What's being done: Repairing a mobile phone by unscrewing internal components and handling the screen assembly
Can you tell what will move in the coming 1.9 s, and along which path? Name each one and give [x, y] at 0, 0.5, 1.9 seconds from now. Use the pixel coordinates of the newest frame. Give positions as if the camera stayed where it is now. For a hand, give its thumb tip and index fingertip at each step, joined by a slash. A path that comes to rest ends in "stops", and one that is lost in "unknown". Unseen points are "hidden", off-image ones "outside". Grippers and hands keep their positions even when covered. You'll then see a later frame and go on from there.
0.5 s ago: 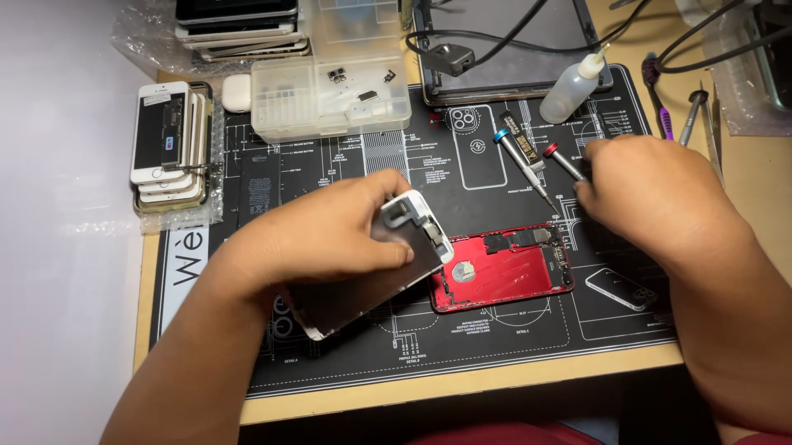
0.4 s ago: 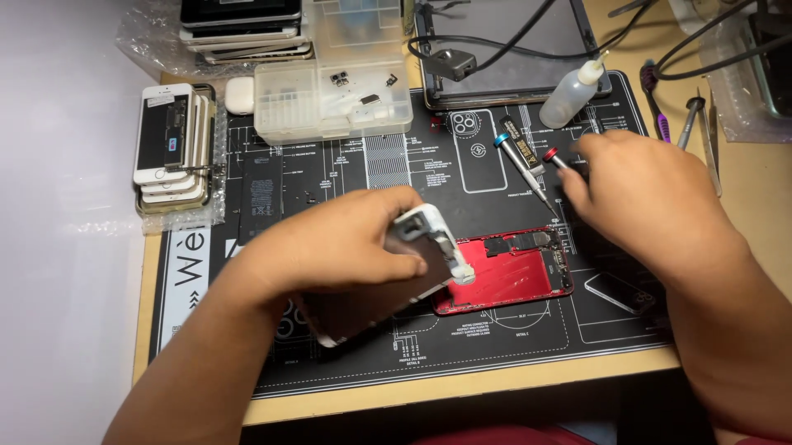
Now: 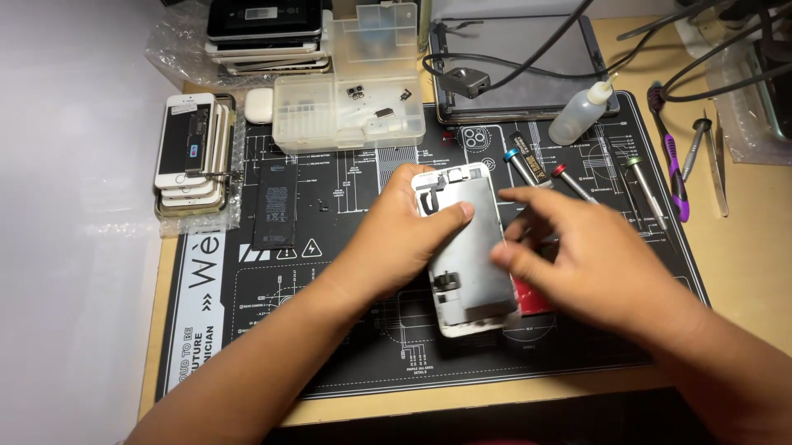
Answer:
white phone screen assembly: [464, 250] [460, 239] [398, 186]
left hand: [467, 208]/[444, 181] [441, 185]/[413, 155] [432, 233]/[362, 183]
right hand: [497, 253]/[499, 195] [484, 235]/[461, 221] [469, 248]/[458, 205]

